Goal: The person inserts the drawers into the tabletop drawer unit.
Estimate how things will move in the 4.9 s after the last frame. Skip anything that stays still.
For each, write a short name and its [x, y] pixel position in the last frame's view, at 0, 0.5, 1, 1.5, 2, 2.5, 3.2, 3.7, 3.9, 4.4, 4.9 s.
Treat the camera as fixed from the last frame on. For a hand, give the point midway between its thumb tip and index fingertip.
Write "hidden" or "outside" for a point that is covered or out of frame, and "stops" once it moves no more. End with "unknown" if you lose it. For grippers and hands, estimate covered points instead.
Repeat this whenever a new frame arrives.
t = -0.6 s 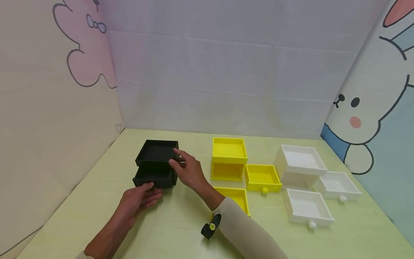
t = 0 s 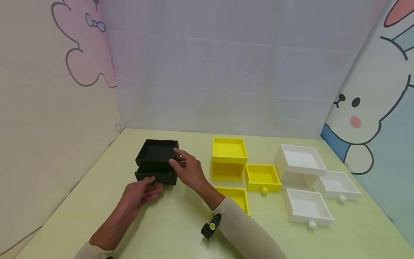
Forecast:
left hand: [154, 179] [154, 177] [156, 175] [157, 174] [157, 173] [157, 174] [158, 179] [169, 186] stops
right hand: [171, 154] [170, 155] [170, 155] [171, 155] [170, 156] [170, 156] [171, 154] [173, 154] [174, 155] [177, 155] [183, 157]

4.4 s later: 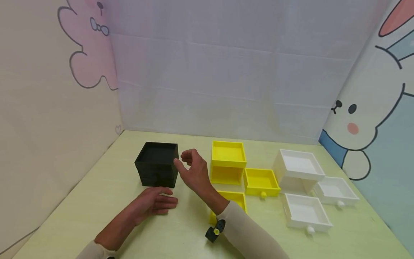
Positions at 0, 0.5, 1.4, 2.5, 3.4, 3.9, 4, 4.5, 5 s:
left hand: [170, 192] [169, 192] [175, 199] [188, 205] [202, 222] [212, 230] [213, 231] [221, 229] [227, 227]
right hand: [177, 157] [183, 159] [199, 155] [218, 149] [235, 144] [239, 145] [238, 146] stops

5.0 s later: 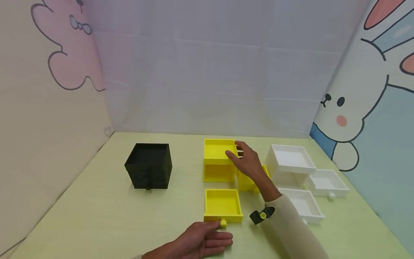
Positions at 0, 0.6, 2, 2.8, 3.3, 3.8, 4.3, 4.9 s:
yellow drawer: [223, 206] [225, 206] [224, 204] [222, 198] [220, 191] [220, 188] [220, 186] [218, 185]
left hand: [222, 227] [224, 222] [223, 219] [221, 211] [220, 204] [220, 200] [219, 198] [218, 196]

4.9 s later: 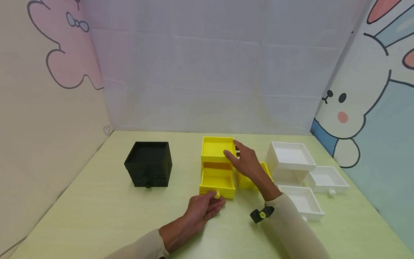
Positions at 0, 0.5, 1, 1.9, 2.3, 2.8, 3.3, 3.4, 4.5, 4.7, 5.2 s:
yellow drawer: [217, 183] [218, 183] [218, 182] [218, 180] [218, 180] [218, 179] [218, 177] [218, 177] [218, 176] stops
left hand: [217, 194] [218, 195] [218, 195] [218, 193] [217, 194] [218, 193] [217, 190] [217, 190] [217, 187] [218, 186] [217, 183]

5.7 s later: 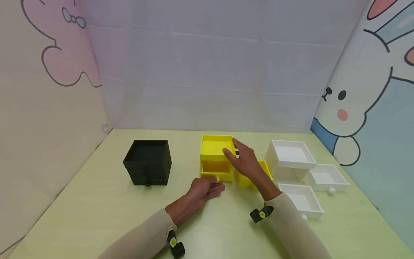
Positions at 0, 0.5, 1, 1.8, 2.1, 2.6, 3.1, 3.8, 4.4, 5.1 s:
left hand: [217, 180] [217, 177] [216, 175] [225, 173] [222, 161] [213, 141] [209, 139] [204, 142] stops

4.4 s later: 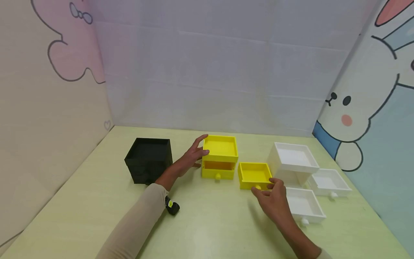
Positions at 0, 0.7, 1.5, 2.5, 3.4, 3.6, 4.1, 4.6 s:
right hand: [261, 184] [254, 190] [251, 190] [251, 188] [249, 189] [250, 189] [251, 193] [251, 195]

